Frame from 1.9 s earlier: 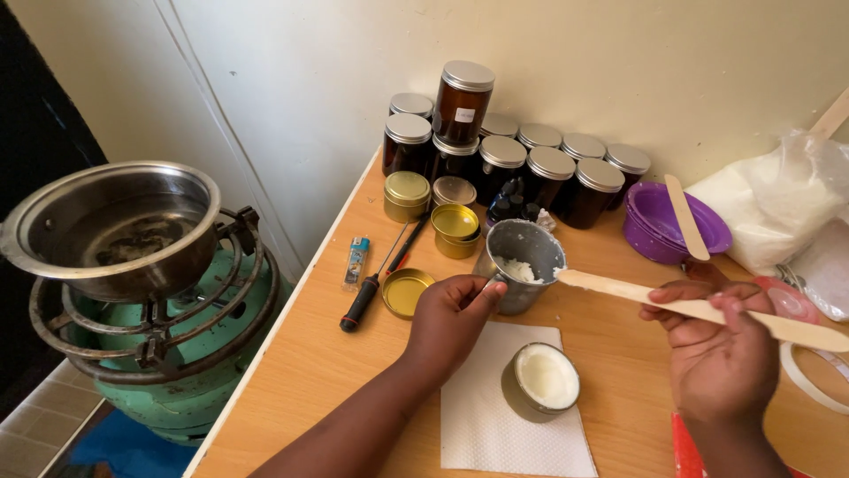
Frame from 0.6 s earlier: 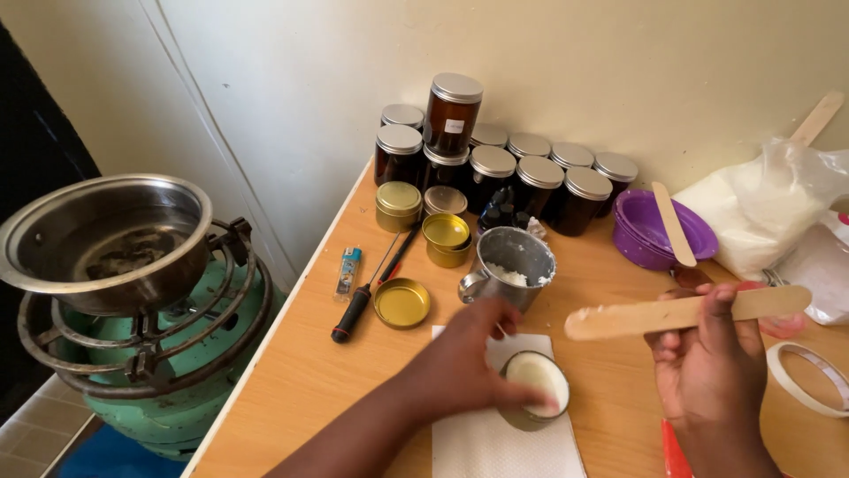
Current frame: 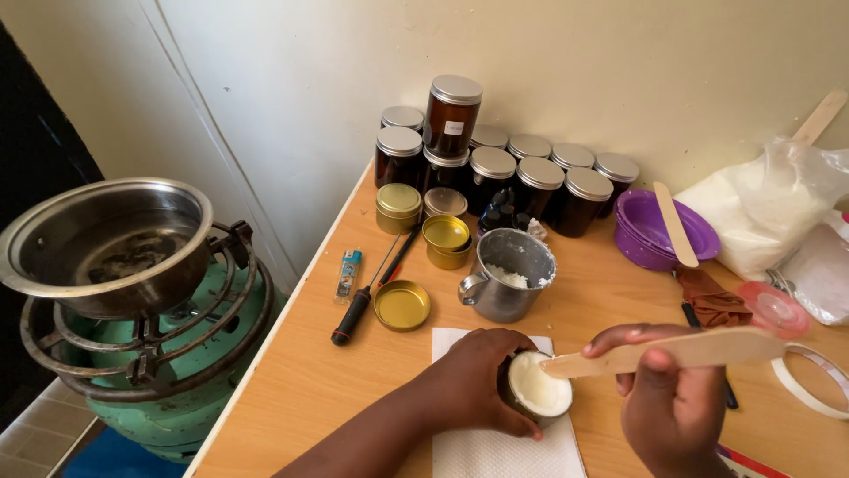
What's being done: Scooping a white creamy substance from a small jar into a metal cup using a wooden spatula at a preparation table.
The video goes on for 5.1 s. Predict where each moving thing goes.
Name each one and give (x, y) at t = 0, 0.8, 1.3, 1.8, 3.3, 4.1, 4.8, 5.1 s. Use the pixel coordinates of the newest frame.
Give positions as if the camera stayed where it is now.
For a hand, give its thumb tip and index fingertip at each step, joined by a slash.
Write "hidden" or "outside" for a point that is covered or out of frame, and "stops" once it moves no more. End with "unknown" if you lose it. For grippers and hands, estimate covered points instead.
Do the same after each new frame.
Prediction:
wooden spatula: (663, 355) (620, 328) (598, 334) (674, 326) (634, 337) (599, 321) (671, 351) (644, 396)
left hand: (537, 442)/(538, 355) (537, 442)/(541, 362) (533, 444)/(540, 363) (537, 456)/(541, 335) (530, 446)/(541, 365) (528, 448)/(539, 357) (523, 444)/(538, 332) (531, 442)/(539, 357)
right hand: (658, 349)/(639, 339) (627, 312)/(606, 321) (622, 301)/(599, 316) (703, 312)/(669, 316) (626, 328)/(604, 333) (615, 294)/(595, 309) (673, 345)/(645, 339) (623, 393)/(607, 377)

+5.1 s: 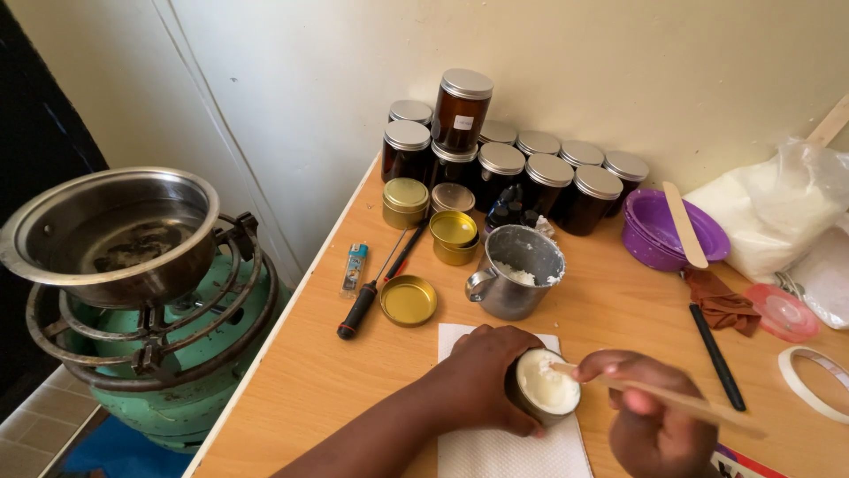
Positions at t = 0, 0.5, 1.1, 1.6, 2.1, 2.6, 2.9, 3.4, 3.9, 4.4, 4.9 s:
wooden spatula: (655, 397) (642, 356) (628, 322) (618, 323) (697, 356) (650, 381) (639, 363) (624, 323) (643, 327) (685, 389) (640, 388)
right hand: (634, 394)/(617, 377) (629, 348)/(609, 348) (627, 309)/(604, 319) (640, 299)/(611, 313) (689, 342)/(662, 341) (637, 374)/(613, 359) (626, 356)/(612, 353) (622, 312)/(601, 324) (653, 312)/(625, 323) (668, 383)/(638, 372) (621, 379)/(600, 361)

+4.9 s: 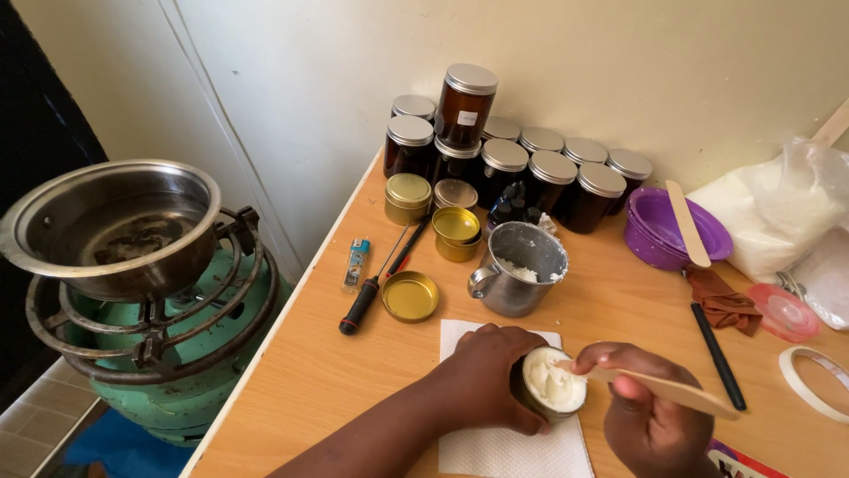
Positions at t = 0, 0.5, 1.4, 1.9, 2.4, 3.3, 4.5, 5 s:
wooden spatula: (645, 386) (638, 333) (607, 321) (626, 329) (644, 325) (620, 305) (653, 330) (696, 334)
metal cup with handle: (523, 267) (523, 267) (523, 267) (523, 267) (523, 267) (518, 269) (508, 274) (501, 268)
left hand: (542, 436)/(551, 359) (540, 435)/(550, 356) (543, 444)/(540, 383) (544, 425)/(539, 364) (549, 400)/(530, 335) (503, 299)/(485, 279) (502, 296)/(468, 317) (496, 291)/(464, 311)
right hand: (625, 378)/(604, 360) (624, 327)/(604, 333) (619, 295)/(600, 312) (642, 304)/(622, 317) (669, 303)/(650, 309) (625, 304)/(613, 298) (642, 334)/(638, 340) (693, 337)/(678, 342)

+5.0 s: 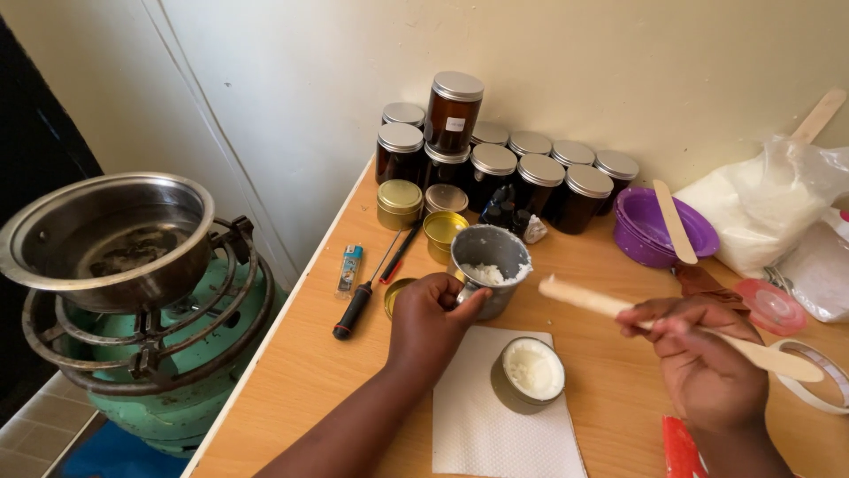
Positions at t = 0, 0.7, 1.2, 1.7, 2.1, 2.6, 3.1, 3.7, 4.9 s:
wooden spatula: (679, 329) (698, 315) (693, 329) (680, 296) (659, 290) (710, 295) (695, 324) (659, 344) (695, 325)
metal cup with handle: (490, 270) (513, 271) (518, 278) (518, 278) (519, 279) (519, 278) (519, 281) (519, 280) (507, 275)
left hand: (485, 292)/(454, 313) (509, 314)/(466, 333) (512, 322)/(468, 336) (515, 324)/(471, 340) (514, 321)/(478, 339) (514, 322)/(476, 341) (514, 325)/(477, 343) (514, 323)/(476, 343) (493, 297)/(466, 324)
right hand: (676, 332)/(661, 337) (699, 299)/(674, 294) (674, 308)/(652, 301) (694, 281)/(663, 276) (677, 275)/(653, 274) (731, 278)/(701, 280) (673, 301)/(650, 295) (635, 319)/(614, 314) (749, 297)/(676, 320)

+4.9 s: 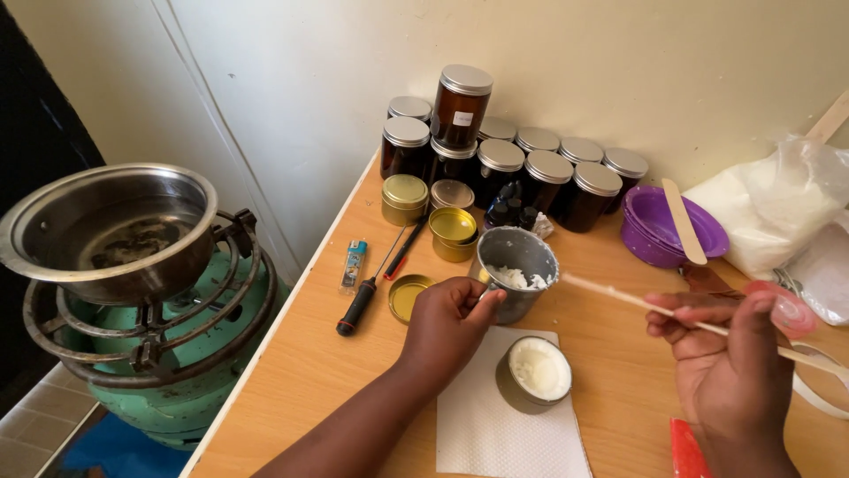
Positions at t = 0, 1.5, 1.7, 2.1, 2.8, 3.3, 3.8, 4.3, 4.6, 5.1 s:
wooden spatula: (707, 327) (696, 306) (703, 324) (623, 355) (623, 314) (610, 317) (616, 325) (622, 324) (646, 319) (681, 363)
left hand: (500, 295)/(472, 321) (540, 426)/(532, 330) (542, 432)/(547, 317) (542, 427)/(547, 351) (544, 427)/(547, 355) (546, 428)/(550, 355) (545, 428)/(548, 348) (545, 431)/(548, 356) (545, 429)/(547, 351) (545, 448)/(542, 326)
right hand: (765, 299)/(687, 322) (709, 292)/(697, 300) (679, 321)/(704, 310) (600, 365)/(592, 340) (605, 316)/(603, 316) (613, 305)/(603, 310) (620, 310)/(618, 305) (620, 311)/(620, 304) (635, 314)/(632, 308) (631, 362)/(632, 344)

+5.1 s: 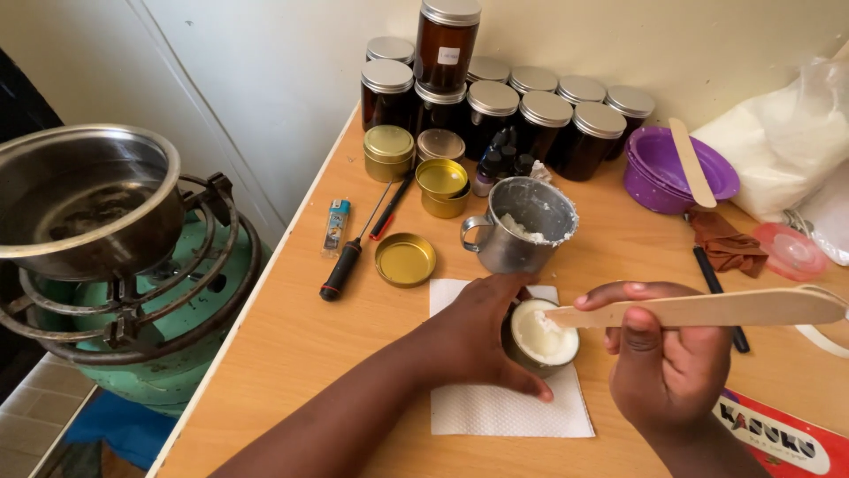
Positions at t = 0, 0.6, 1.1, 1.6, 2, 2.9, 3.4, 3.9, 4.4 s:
wooden spatula: (694, 311) (649, 330) (637, 272) (614, 263) (697, 282) (626, 281) (619, 251) (671, 255) (636, 324)
left hand: (545, 404)/(541, 279) (533, 392)/(543, 309) (532, 392)/(543, 310) (533, 394)/(544, 315) (518, 385)/(540, 287) (537, 391)/(549, 309) (538, 395)/(548, 310) (515, 380)/(548, 294) (529, 389)/(548, 316)
right hand: (638, 312)/(639, 293) (603, 328)/(593, 308) (606, 283)/(606, 275) (610, 260)/(598, 263) (649, 290)/(652, 280) (597, 291)/(586, 284) (605, 252)/(596, 261) (658, 255)/(642, 260) (594, 332)/(588, 326)

